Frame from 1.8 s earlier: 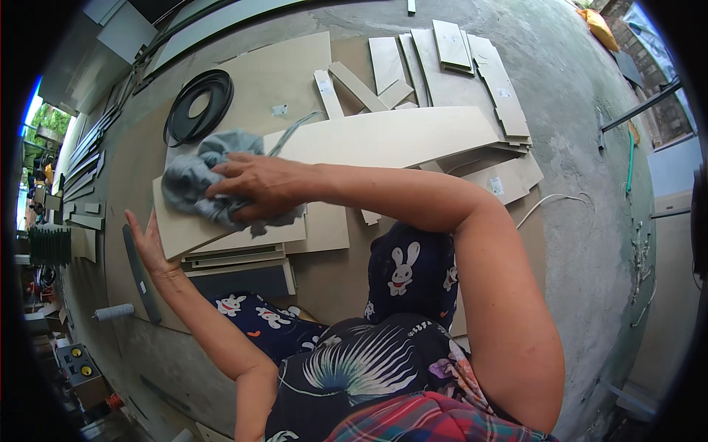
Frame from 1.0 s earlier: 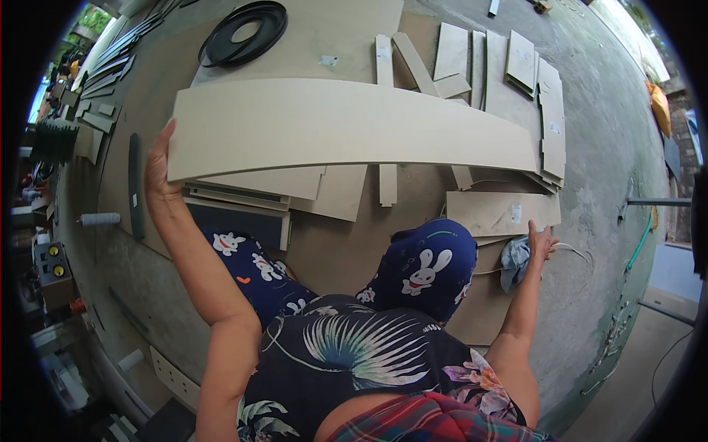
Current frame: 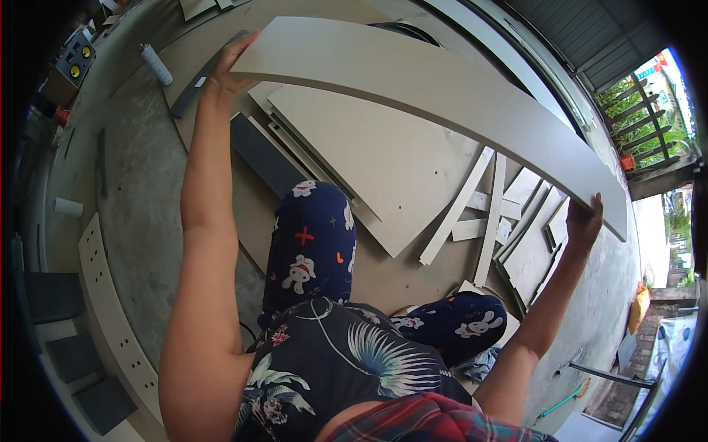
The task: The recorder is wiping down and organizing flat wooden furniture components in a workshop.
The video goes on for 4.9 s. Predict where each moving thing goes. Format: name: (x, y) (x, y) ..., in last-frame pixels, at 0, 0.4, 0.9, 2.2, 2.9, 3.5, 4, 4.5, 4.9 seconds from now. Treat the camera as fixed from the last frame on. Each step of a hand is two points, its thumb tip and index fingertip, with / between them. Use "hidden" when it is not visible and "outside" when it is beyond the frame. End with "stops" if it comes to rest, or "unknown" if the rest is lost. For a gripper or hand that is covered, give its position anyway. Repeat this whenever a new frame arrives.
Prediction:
wide long beige board: (448, 94) (381, 100) (368, 141) (389, 160) (386, 165) (386, 165) (384, 168) (380, 166) (390, 167)
notched beige strip with green edge: (457, 206) (457, 206) (457, 206) (457, 206) (457, 206) (457, 206) (457, 206) (457, 206) (503, 215)
left hand: (255, 37)/(280, 41) (252, 85)/(279, 73) (320, 113)/(325, 110) (324, 109)/(327, 109) (313, 109)/(310, 115) (317, 104)/(312, 115) (313, 107)/(306, 117) (315, 108)/(313, 116) (343, 108)/(342, 115)
right hand: (599, 199)/(592, 186) (494, 143)/(489, 135) (428, 187)/(424, 179) (405, 193)/(397, 190) (390, 184)/(378, 191) (449, 243)/(455, 251) (454, 251)/(454, 255) (431, 262)/(430, 262) (460, 276)/(460, 278)

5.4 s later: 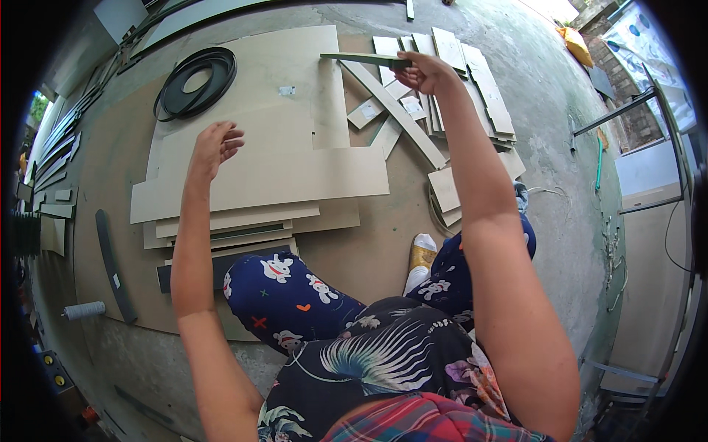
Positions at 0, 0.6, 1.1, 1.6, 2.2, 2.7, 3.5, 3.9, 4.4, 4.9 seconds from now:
blue-grey cloth: (521, 197) (521, 197) (521, 197) (521, 197) (532, 185) (428, 94) (502, 106) (473, 107) (487, 164) (494, 89)
notched beige strip with green edge: (365, 59) (436, 76) (484, 111) (440, 110) (438, 107) (467, 120) (441, 128) (401, 125) (428, 138) (404, 134)
left hand: (228, 123)/(235, 127) (428, 113)/(424, 132) (444, 136)/(444, 142) (385, 129)/(386, 125) (389, 122)/(389, 119) (403, 112)/(405, 112) (401, 111)/(402, 115) (383, 94)/(386, 103) (364, 101)/(367, 110) (388, 113)/(394, 103)
right hand: (399, 56)/(400, 63) (440, 109)/(428, 111) (448, 132)/(438, 135) (476, 179)/(499, 167) (522, 197)/(533, 195) (431, 119)/(438, 97) (481, 127)/(497, 117) (443, 147)/(457, 120) (484, 172)/(486, 164) (461, 127)/(466, 110)

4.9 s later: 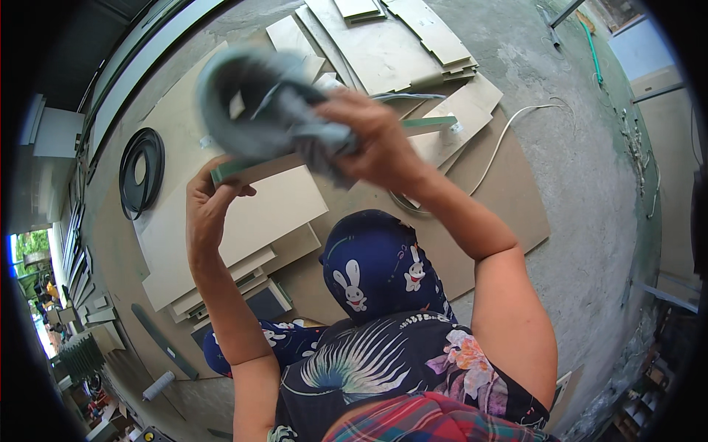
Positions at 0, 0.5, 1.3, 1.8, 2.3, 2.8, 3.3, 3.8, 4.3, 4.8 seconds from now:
blue-grey cloth: (271, 110) (450, 120) (448, 123) (508, 156) stops
notched beige strip with green edge: (285, 166) (323, 159) (348, 158) (343, 157) (128, 271) (123, 313) (113, 346) (114, 288) (174, 213) (174, 213)
narrow long beige strip: (286, 105) (286, 105) (286, 105) (286, 105) (286, 105) (286, 105) (286, 105) (286, 105) (259, 108) (225, 124)
left hand: (232, 181)/(239, 158) (239, 196)/(254, 175) (247, 200)/(273, 181) (280, 185)/(282, 164) (122, 213)/(126, 207) (150, 228)/(136, 223) (143, 239)/(132, 233) (149, 231)/(140, 222) (200, 210)/(190, 199) (202, 188)/(207, 182)
right hand: (327, 137)/(321, 110) (457, 121)/(459, 111) (470, 139)/(465, 127) (441, 157)/(455, 120) (340, 118)/(318, 91) (200, 188)/(199, 169) (199, 240)/(192, 224) (226, 191)/(215, 173) (365, 136)/(374, 112) (372, 145)/(376, 126)

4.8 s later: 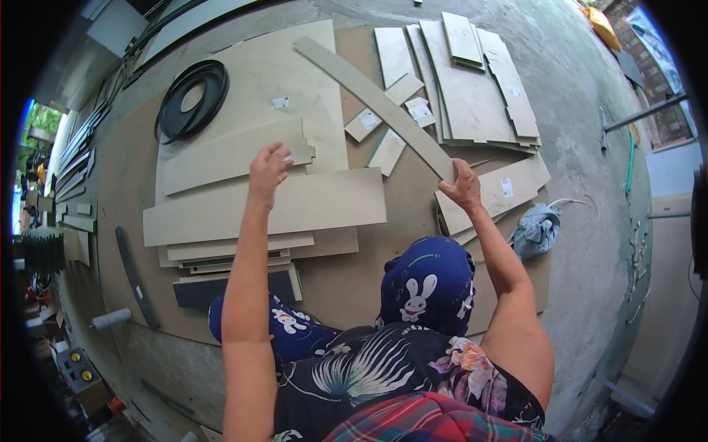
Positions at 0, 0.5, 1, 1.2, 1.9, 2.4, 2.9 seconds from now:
blue-grey cloth: (537, 230) (537, 230) (537, 230) (537, 230) (535, 227) (434, 129) (399, 163)
narrow long beige strip: (378, 103) (400, 179) (433, 177) (443, 180) (446, 180) (428, 185) (473, 194)
left hand: (279, 147)/(279, 144) (207, 143)/(232, 140) (302, 163)/(315, 168) (319, 165)/(332, 171) (322, 163)/(335, 167) (339, 163)/(352, 158) (338, 176)/(349, 160)
right hand: (443, 179)/(451, 164) (470, 209)/(471, 186) (486, 188)/(486, 167) (487, 192)/(490, 168) (535, 233)/(544, 239) (440, 161)/(472, 129) (416, 191)/(412, 162)

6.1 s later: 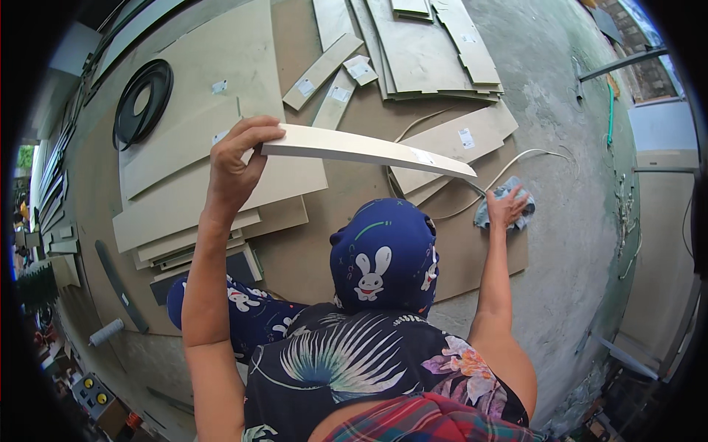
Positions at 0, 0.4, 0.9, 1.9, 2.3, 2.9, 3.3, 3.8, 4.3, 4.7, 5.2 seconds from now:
narrow long beige strip: (376, 150) (350, 148) (172, 144) (173, 143) (167, 148) (192, 138) stops
short beige panel with green edge: (323, 72) (323, 72) (323, 72) (323, 72) (323, 72) (323, 72) (323, 72) (329, 59) (342, 33) (411, 125) (410, 137)
left hand: (264, 145)/(280, 129) (270, 141)/(282, 124) (185, 133)/(165, 105) (132, 162)/(123, 146) (139, 153)/(138, 133) (203, 164)/(202, 141) (217, 186)/(214, 160) (244, 189)/(243, 167) (298, 117)/(296, 99) (377, 132)/(374, 118) (357, 144)/(358, 130)
right hand: (493, 195)/(519, 187) (439, 165)/(433, 152) (264, 127)/(270, 110) (217, 123)/(212, 111) (240, 117)/(235, 107) (361, 97)/(356, 83) (311, 98)/(295, 88) (309, 87)/(294, 72) (337, 66)/(343, 15) (375, 153)/(378, 107) (475, 178)/(512, 164)

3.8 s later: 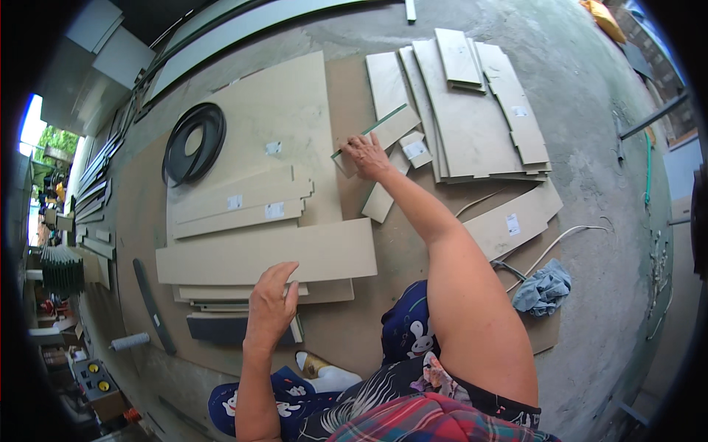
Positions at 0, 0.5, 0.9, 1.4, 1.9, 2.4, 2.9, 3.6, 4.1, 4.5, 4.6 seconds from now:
blue-grey cloth: (542, 288) (542, 288) (542, 288) (542, 288) (535, 285) (425, 246) (479, 227) (482, 234) (500, 250) (468, 252) (473, 257)
short beige panel with green edge: (376, 139) (395, 147) (457, 235) (454, 247) (449, 261) (478, 259) (441, 257) (458, 259) (465, 274) stops
left hand: (293, 286)/(292, 266) (348, 230)/(346, 207) (422, 238)/(420, 219) (403, 249)/(404, 231) (414, 261)/(416, 246) (418, 260)/(418, 247) (415, 251)/(414, 242) (441, 259)/(448, 241) (426, 262)/(445, 257) stops
right hand: (356, 165)/(341, 147) (387, 171)/(395, 117) (419, 252)/(425, 212) (511, 264)/(548, 250) (535, 286)/(551, 287) (437, 256)/(450, 230) (471, 249)/(487, 229) (485, 251)/(497, 225) (502, 255)/(511, 236) (467, 261)/(471, 243) (472, 266)/(478, 251)

